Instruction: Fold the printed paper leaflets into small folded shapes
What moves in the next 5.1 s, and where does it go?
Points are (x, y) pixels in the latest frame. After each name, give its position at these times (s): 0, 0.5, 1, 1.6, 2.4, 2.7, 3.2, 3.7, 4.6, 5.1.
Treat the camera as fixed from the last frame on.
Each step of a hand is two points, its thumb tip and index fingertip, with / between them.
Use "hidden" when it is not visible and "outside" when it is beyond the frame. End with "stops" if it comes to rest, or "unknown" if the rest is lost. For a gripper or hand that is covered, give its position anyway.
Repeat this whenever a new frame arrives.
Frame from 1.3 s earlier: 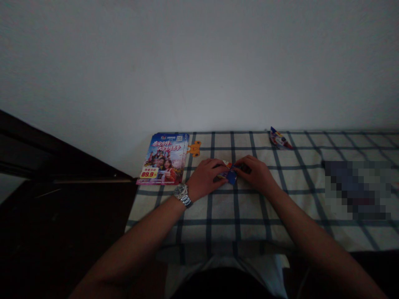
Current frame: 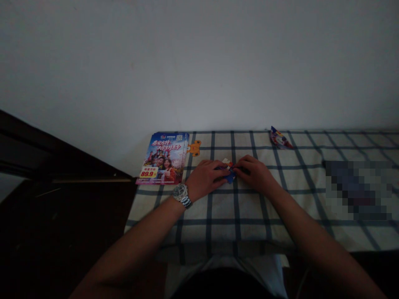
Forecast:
left hand: (227, 181)/(232, 174) (227, 179)/(231, 175) (226, 181)/(230, 175) (228, 180)/(229, 174) (227, 177)/(225, 172) (227, 175)/(223, 173) (225, 172)/(222, 170) stops
right hand: (235, 170)/(233, 170) (235, 172)/(233, 171) (234, 183)/(230, 174) (234, 178)/(230, 173) (234, 173)/(233, 173) (234, 173)/(234, 174) (234, 171)/(232, 167) (233, 170)/(231, 166) (230, 171)/(227, 163) (230, 171)/(227, 163)

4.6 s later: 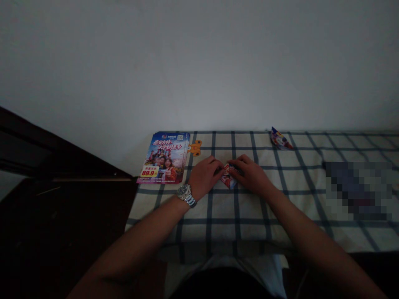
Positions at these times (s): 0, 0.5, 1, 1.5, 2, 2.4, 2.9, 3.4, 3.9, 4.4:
right hand: (230, 171)/(228, 163) (230, 171)/(228, 163) (230, 173)/(229, 164) (231, 173)/(232, 165) (232, 172)/(232, 169) (237, 165)/(238, 165) (237, 165)/(237, 166) (236, 166)/(237, 167) (234, 168)/(235, 168) (238, 164)/(237, 166)

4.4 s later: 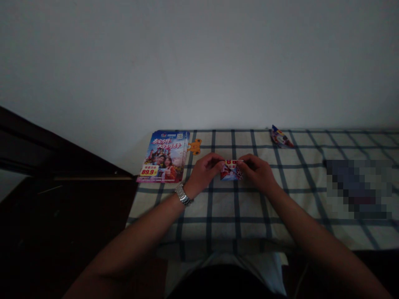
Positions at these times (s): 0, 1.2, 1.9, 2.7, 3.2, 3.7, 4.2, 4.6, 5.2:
right hand: (238, 163)/(237, 165) (236, 165)/(235, 167) (235, 165)/(235, 166) (237, 163)/(236, 165) (236, 165)/(236, 165) (235, 166)/(234, 164) (236, 166)/(236, 166) (234, 170)/(234, 171) (238, 163)/(238, 165)

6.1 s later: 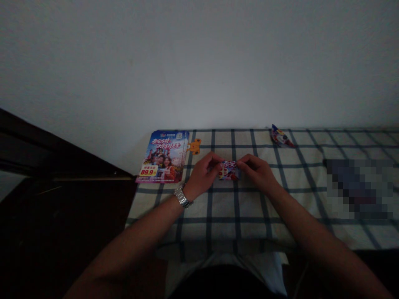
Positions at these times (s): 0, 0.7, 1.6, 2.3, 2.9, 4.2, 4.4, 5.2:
left hand: (223, 165)/(223, 164) (224, 168)/(224, 165) (226, 169)/(226, 167) (227, 168)/(228, 165) (224, 163)/(222, 163) (224, 165)/(224, 163) (225, 165)/(224, 163) (231, 172)/(230, 164)

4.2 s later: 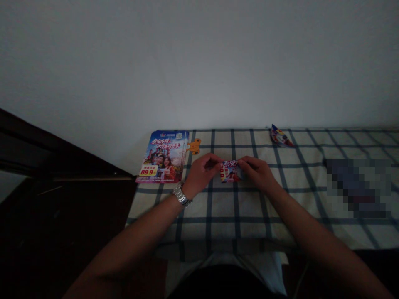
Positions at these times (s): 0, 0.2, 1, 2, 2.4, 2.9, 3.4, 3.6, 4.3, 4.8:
left hand: (223, 165)/(223, 163) (224, 165)/(223, 163) (230, 172)/(229, 164) stops
right hand: (238, 162)/(237, 169) (239, 161)/(237, 168) (233, 167)/(235, 168) (235, 166)/(236, 167) (235, 165)/(236, 166) (230, 173)/(231, 172) stops

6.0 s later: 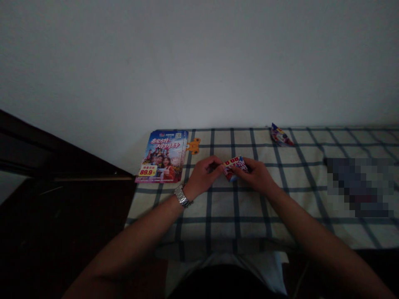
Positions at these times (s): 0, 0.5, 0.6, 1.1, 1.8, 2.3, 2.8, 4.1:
folded printed paper leaflet: (235, 168) (236, 167) (235, 167) (232, 170) (229, 172) (229, 175) (230, 178) (229, 162)
right hand: (234, 169)/(235, 171) (234, 167)/(235, 169) (234, 168)/(235, 170) (230, 171)/(232, 173) (234, 166)/(234, 172) (232, 168)/(232, 169) (233, 167)/(234, 170) (236, 165)/(237, 162)

